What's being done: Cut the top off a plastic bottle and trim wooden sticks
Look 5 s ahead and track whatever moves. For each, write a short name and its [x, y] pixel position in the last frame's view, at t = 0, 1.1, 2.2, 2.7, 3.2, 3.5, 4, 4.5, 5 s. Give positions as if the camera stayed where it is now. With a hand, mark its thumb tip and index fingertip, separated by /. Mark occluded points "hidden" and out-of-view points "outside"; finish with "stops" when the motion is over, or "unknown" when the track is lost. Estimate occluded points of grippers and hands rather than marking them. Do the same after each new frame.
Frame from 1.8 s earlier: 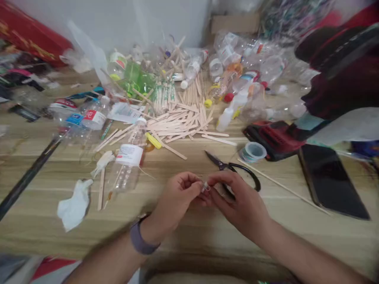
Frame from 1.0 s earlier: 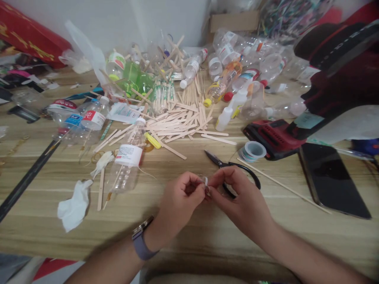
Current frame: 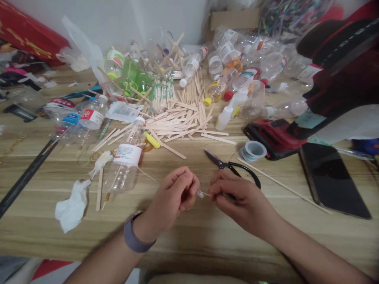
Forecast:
small white plastic ring: [201, 194] [204, 204] hidden [205, 187] [216, 191] [214, 192] [211, 193] [212, 195] [209, 206]
thin string: [206, 194] [210, 199] [146, 174] [145, 174] [204, 196] [204, 197] [148, 171] [147, 169] [149, 174]
left hand: [195, 170]/[189, 192] [198, 175]/[192, 195] [202, 191]/[198, 205] [195, 174]/[194, 191] [192, 169]/[196, 189] [195, 169]/[195, 179] [206, 188]/[210, 196] [210, 190]/[206, 200] [209, 186]/[191, 201]
right hand: [216, 194]/[211, 205] [213, 193]/[218, 208] [207, 201]/[215, 210] [212, 179]/[219, 189] [221, 173]/[225, 180] [222, 175]/[226, 182] [217, 179]/[221, 186] [217, 180]/[221, 191] [205, 189]/[212, 202]

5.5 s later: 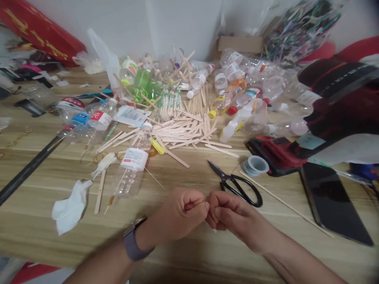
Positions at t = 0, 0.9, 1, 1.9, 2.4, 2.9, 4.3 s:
small white plastic ring: [214, 229] [210, 192] [212, 189] [209, 194] [207, 194] [204, 199] [207, 192]
thin string: [155, 179] [215, 189] [216, 186] [216, 190] stops
left hand: [208, 205]/[187, 213] [200, 186]/[202, 185] [200, 187]/[202, 190] [201, 186]/[202, 183] [209, 189]/[207, 185] [208, 192]/[210, 196] [198, 179]/[192, 197]
right hand: [208, 210]/[216, 221] [218, 184]/[221, 197] [220, 183]/[222, 196] [218, 185]/[217, 195] [217, 189]/[219, 201] [217, 189]/[216, 197] [219, 187]/[225, 202]

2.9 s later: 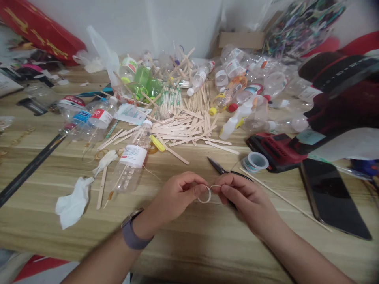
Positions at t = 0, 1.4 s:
left hand: [208, 187]/[209, 192] [197, 175]/[191, 191]
right hand: [216, 184]/[216, 192] [218, 182]/[225, 197]

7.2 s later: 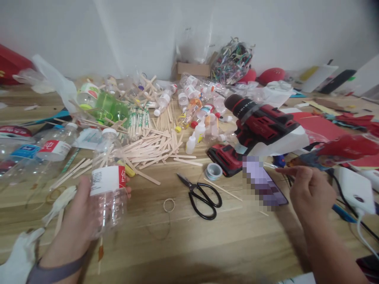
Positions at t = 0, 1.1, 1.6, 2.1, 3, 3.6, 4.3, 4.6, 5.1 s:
clear bottle with white label and skewer: [108, 183] [110, 184] [109, 184] [109, 184] [109, 185] [147, 203] [135, 211] [131, 212] [132, 202]
thin string: [160, 233] [160, 233] [160, 233] [160, 233] [160, 233] hidden hidden [160, 228] [174, 196]
left hand: [90, 178]/[120, 177] [92, 184]/[119, 178] [91, 183]/[118, 178] [90, 184]/[117, 179] [95, 181]/[119, 175] [146, 196]/[158, 187] [127, 201]/[153, 197] [118, 201]/[151, 193] [119, 187]/[145, 178]
right hand: [302, 169]/[280, 168] [278, 167]/[272, 169] [271, 166]/[264, 166] [275, 166]/[266, 169] [288, 175]/[272, 180] [155, 266]/[144, 218] [156, 270]/[142, 255] [162, 234]/[157, 201] [183, 205]/[185, 218]

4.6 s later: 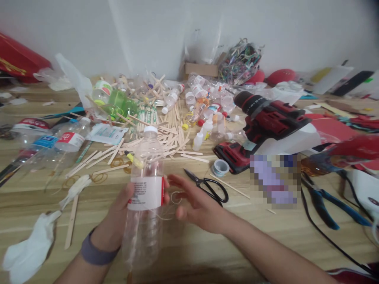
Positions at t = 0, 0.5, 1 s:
thin string: [168, 218] [180, 189] [192, 172]
left hand: [135, 183]/[162, 181] [135, 172]/[156, 168] [132, 179]/[159, 180]
right hand: [173, 218]/[167, 191] [194, 193]/[194, 207] [202, 166]/[204, 177]

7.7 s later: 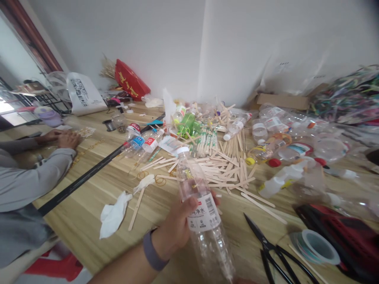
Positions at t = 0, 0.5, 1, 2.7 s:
small white plastic ring: [216, 196] [219, 193] [229, 204] hidden
clear bottle with white label and skewer: [203, 213] [201, 211] [210, 226] [179, 243]
left hand: [197, 196]/[207, 188] [196, 193]/[209, 191] [211, 203]/[219, 204] [196, 234]/[194, 202]

